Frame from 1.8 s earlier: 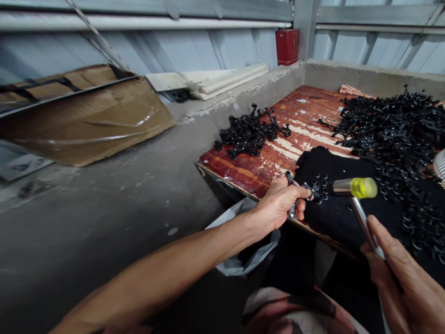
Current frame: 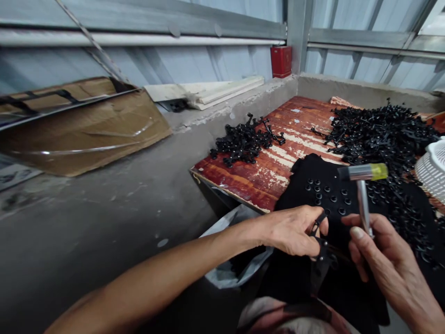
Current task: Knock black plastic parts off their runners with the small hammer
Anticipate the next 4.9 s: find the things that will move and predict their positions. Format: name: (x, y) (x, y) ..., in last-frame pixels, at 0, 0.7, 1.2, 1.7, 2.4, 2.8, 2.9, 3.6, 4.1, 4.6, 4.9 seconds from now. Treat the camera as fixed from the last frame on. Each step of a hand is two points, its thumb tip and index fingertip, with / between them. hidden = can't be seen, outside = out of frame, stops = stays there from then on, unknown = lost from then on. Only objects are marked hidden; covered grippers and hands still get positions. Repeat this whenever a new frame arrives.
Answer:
small hammer with yellow tip: (364, 210) (351, 201) (378, 229) (375, 234) (373, 234) (373, 234) (373, 234) (372, 234) (343, 214) (347, 212) (344, 212)
black plastic runner with parts: (321, 245) (321, 224) (301, 215) (302, 215) (303, 215) (306, 218) (307, 219) stops
left hand: (315, 252)/(322, 240) (322, 220)/(316, 225) (309, 200)/(305, 208) stops
right hand: (352, 228)/(348, 224) (340, 214)/(340, 219) (371, 246)/(363, 242) (370, 250)/(362, 246) (367, 249)/(360, 246) (367, 250)/(360, 246) (368, 250)/(361, 246) (368, 251)/(360, 245) (355, 247)/(348, 212) (362, 249)/(354, 212) (370, 251)/(357, 214)

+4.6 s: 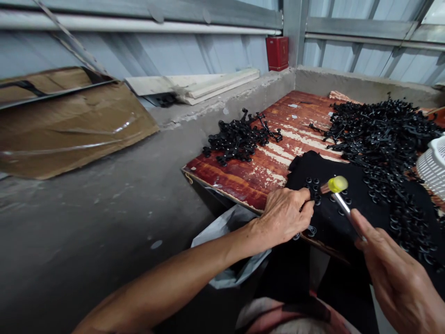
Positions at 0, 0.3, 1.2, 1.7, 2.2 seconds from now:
small hammer with yellow tip: (349, 213) (345, 214) (355, 224) (376, 226) (368, 238)
black plastic runner with parts: (309, 222) (309, 222) (334, 246) (329, 232) (339, 250)
left hand: (309, 201)/(305, 209) (308, 201)/(305, 209) (323, 236)/(332, 241) (326, 224)/(322, 211) (340, 228)/(339, 226)
right hand: (364, 253)/(356, 214) (373, 255)/(360, 217) (350, 242)/(345, 242) (353, 241)/(350, 243) (345, 256)/(342, 258)

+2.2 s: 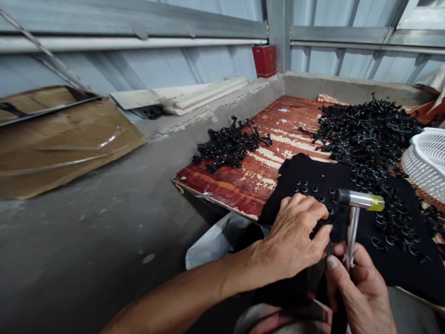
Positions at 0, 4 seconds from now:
small hammer with yellow tip: (353, 235) (407, 237)
left hand: (326, 227)/(326, 225) (252, 145)/(251, 136)
right hand: (331, 254)/(330, 256) (394, 254)/(388, 239)

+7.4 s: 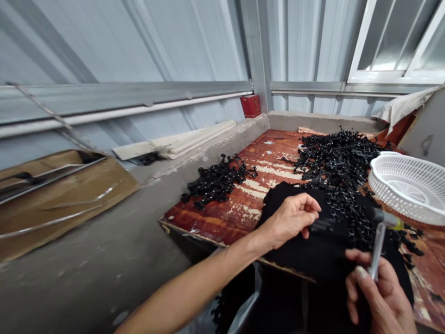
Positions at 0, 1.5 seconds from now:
small hammer with yellow tip: (378, 252) (317, 250)
black plastic runner with parts: (318, 225) (281, 273)
left hand: (319, 216)/(317, 211) (270, 274)/(267, 249)
right hand: (360, 264)/(358, 251) (299, 259)/(302, 255)

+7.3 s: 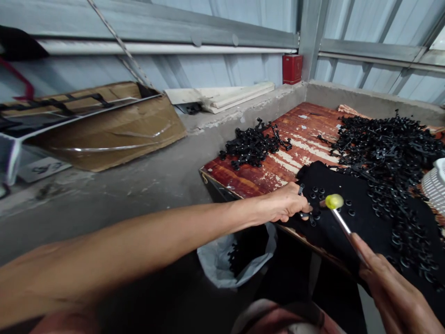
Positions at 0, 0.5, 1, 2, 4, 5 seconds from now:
small hammer with yellow tip: (346, 229) (358, 233) (369, 235) (344, 211) (369, 234) (362, 232)
black plastic runner with parts: (307, 208) (307, 208) (306, 210) (320, 234) (301, 193) (301, 194)
left hand: (311, 211)/(307, 211) (311, 212)/(304, 210) (314, 211)/(307, 207) (319, 223)/(313, 233) (309, 186)/(302, 194) (308, 187)/(301, 194)
right hand: (368, 281)/(358, 245) (370, 285)/(360, 250) (359, 263)/(356, 243) (334, 236)/(329, 235) (359, 257)/(350, 252) (356, 258)/(349, 245)

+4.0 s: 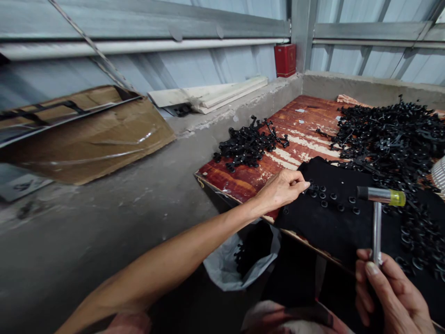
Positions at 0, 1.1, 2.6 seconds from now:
small hammer with yellow tip: (377, 234) (368, 232) (361, 207)
right hand: (366, 261)/(357, 253) (363, 262)/(355, 246) (365, 250)/(361, 209)

